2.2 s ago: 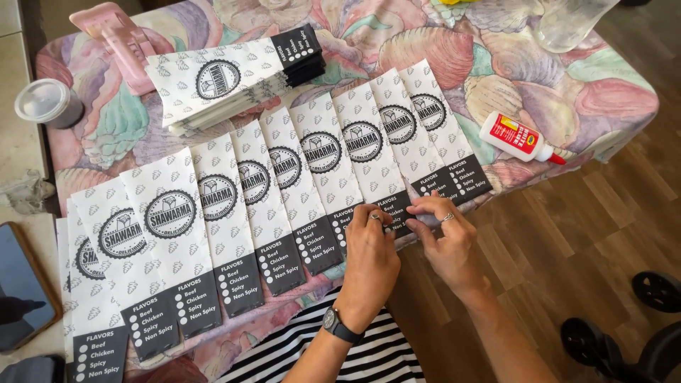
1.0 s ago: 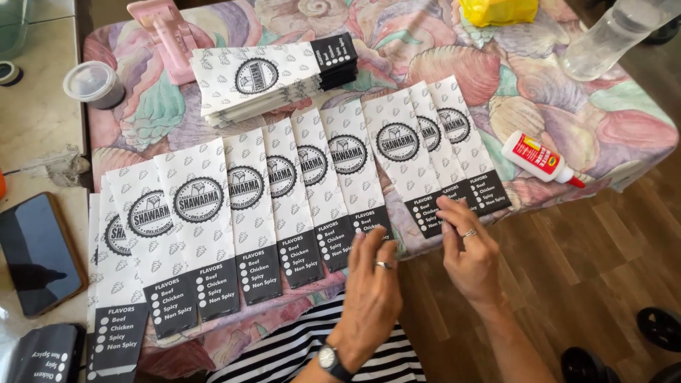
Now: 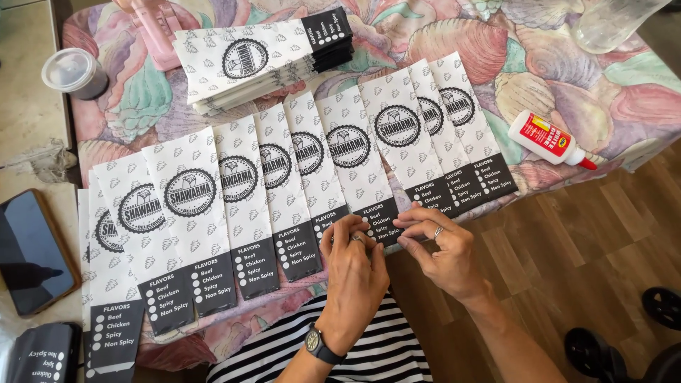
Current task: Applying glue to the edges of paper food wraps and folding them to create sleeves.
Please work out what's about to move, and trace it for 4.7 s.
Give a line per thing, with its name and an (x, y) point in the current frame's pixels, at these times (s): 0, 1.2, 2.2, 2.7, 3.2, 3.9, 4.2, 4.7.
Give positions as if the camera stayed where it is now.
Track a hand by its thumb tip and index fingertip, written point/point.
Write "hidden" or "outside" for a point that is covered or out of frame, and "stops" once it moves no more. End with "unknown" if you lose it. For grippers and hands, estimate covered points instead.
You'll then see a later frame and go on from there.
shawarma paper sleeve: (356, 168) (357, 170) (374, 156) (392, 147) stops
left hand: (373, 244)/(375, 251) (365, 242)/(373, 229) (338, 262)/(342, 250) (342, 268)/(342, 255) (323, 274)/(342, 266) (341, 258)/(334, 255) (327, 263)/(334, 249) (332, 262)/(334, 247)
right hand: (400, 236)/(402, 235) (382, 236)/(397, 218) (407, 229)/(395, 213) (367, 259)/(360, 250) (374, 259)/(367, 252) (359, 249)/(366, 241) (364, 244)/(367, 241) (344, 253)/(360, 228)

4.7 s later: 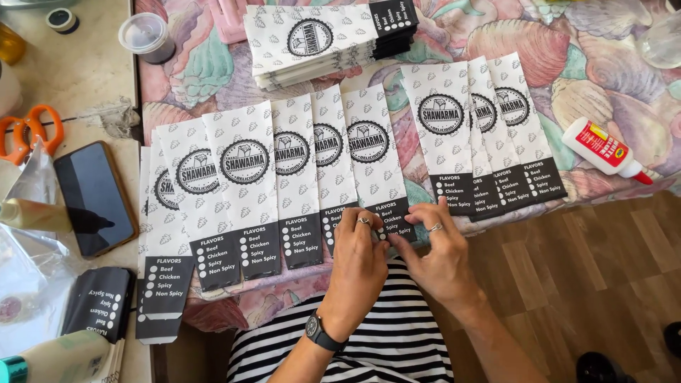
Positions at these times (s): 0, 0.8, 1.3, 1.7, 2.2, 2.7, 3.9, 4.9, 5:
left hand: (375, 245)/(380, 229) (375, 247)/(383, 229) (348, 264)/(366, 244) (338, 261)/(338, 247) (335, 264)/(349, 259) (348, 250)/(346, 258) (325, 257)/(345, 236) (336, 254)/(345, 236) (331, 259)/(343, 236)
right hand: (391, 236)/(409, 214) (398, 234)/(412, 222) (408, 239)/(401, 221) (365, 258)/(352, 240) (381, 254)/(373, 248) (375, 241)/(380, 248) (369, 239)/(368, 232) (388, 230)/(382, 224) (364, 248)/(360, 228)

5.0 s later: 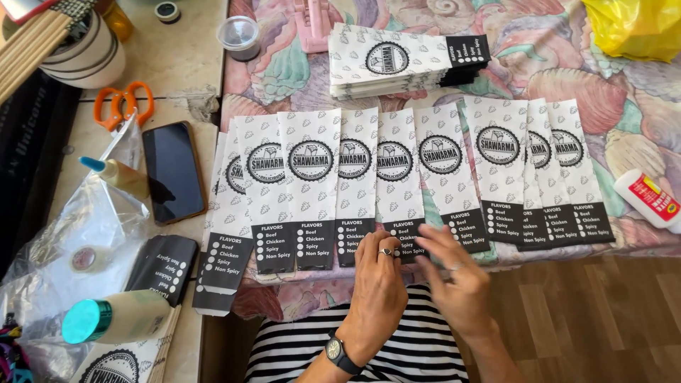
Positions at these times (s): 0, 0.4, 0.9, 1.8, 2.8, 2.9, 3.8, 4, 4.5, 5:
shawarma paper sleeve: (399, 186) (438, 178) (423, 176) stops
shawarma paper sleeve: (356, 185) (356, 185) (358, 184) (370, 187) (370, 186) (370, 188) (366, 189) (367, 190) (374, 188) (411, 179)
shawarma paper sleeve: (312, 186) (312, 186) (312, 186) (312, 186) (312, 186) (312, 186) (312, 186) (312, 186) (320, 186) (345, 189)
left hand: (382, 265)/(399, 244) (367, 257)/(366, 239) (350, 271)/(354, 253) (368, 263)/(366, 269) (363, 257)/(362, 249) (363, 258)/(364, 248) (350, 272)/(368, 246) (353, 268)/(370, 247) (369, 256)/(340, 224) (361, 275)/(352, 239)
right hand: (418, 259)/(419, 238) (448, 249)/(449, 232) (371, 274)/(367, 253) (393, 260)/(393, 260) (400, 253)/(393, 246) (390, 252)/(390, 243) (394, 254)/(387, 244) (393, 255)/(383, 245) (400, 257)/(384, 240) (384, 271)/(382, 250)

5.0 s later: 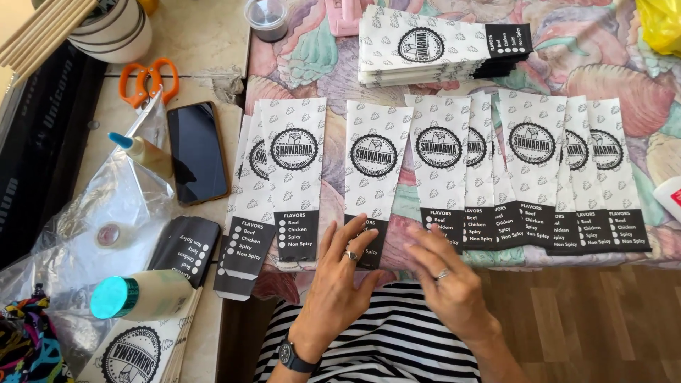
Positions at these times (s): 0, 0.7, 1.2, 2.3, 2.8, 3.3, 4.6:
left hand: (382, 269)/(376, 232) (372, 266)/(376, 248) (365, 268)/(377, 265) (376, 253)/(369, 259) (393, 252)/(371, 243) (369, 252)/(370, 245) (366, 253)/(366, 242)
right hand: (405, 266)/(405, 244) (397, 270)/(397, 253) (402, 270)/(401, 263) (403, 253)/(405, 259) (404, 253)/(406, 260) (388, 254)/(403, 238) (407, 252)/(401, 237)

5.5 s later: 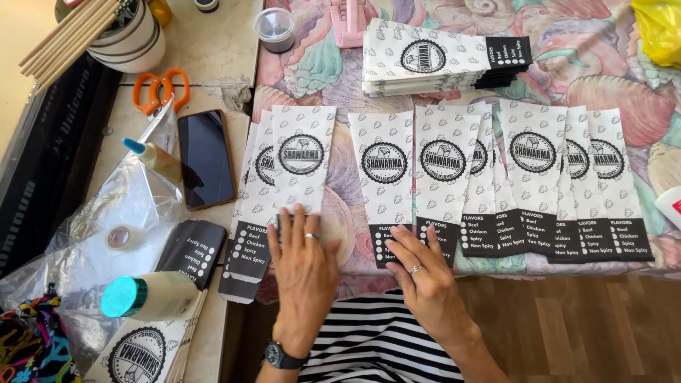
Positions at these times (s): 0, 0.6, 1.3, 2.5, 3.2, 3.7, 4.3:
shawarma paper sleeve: (387, 188) (431, 181) stops
shawarma paper sleeve: (299, 181) (380, 184) (384, 187) stops
left hand: (336, 239)/(315, 215) (374, 276)/(378, 245) (375, 270)/(378, 270) (383, 259)/(369, 243) (395, 259)/(372, 242) (369, 258)/(373, 246) (369, 255)/(373, 237)
right hand: (389, 265)/(387, 241) (396, 276)/(395, 252) (407, 272)/(404, 262) (407, 260)/(404, 250) (408, 258)/(404, 248) (404, 259)/(407, 249) (394, 261)/(405, 244)

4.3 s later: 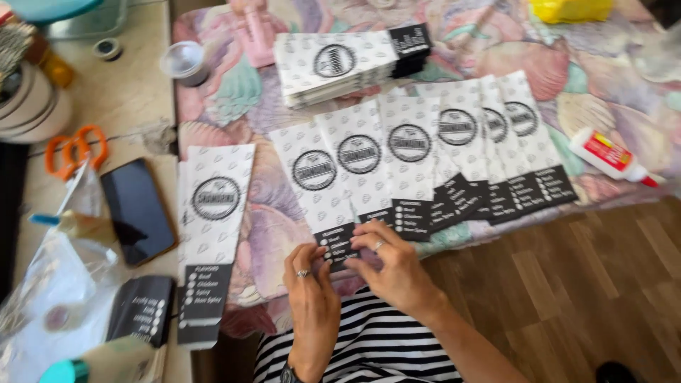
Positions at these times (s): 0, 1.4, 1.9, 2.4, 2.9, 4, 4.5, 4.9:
bunch of shawarma paper sleeves: hidden (380, 173) (392, 179) (333, 160) (335, 170) (418, 176) (414, 166) (419, 170)
left hand: (320, 265)/(319, 246) (365, 183)/(331, 183) (385, 193)/(348, 176) (340, 178)/(319, 179) (319, 169)/(318, 151) (317, 200)/(319, 195) (320, 187)/(323, 163) (344, 185)/(323, 133)
right hand: (345, 264)/(351, 246) (428, 177)/(453, 146) (393, 200)/(402, 164) (398, 198)/(383, 121) (392, 238)/(422, 141) (466, 193)/(472, 168) (469, 193)/(474, 166) (468, 189)/(483, 159)

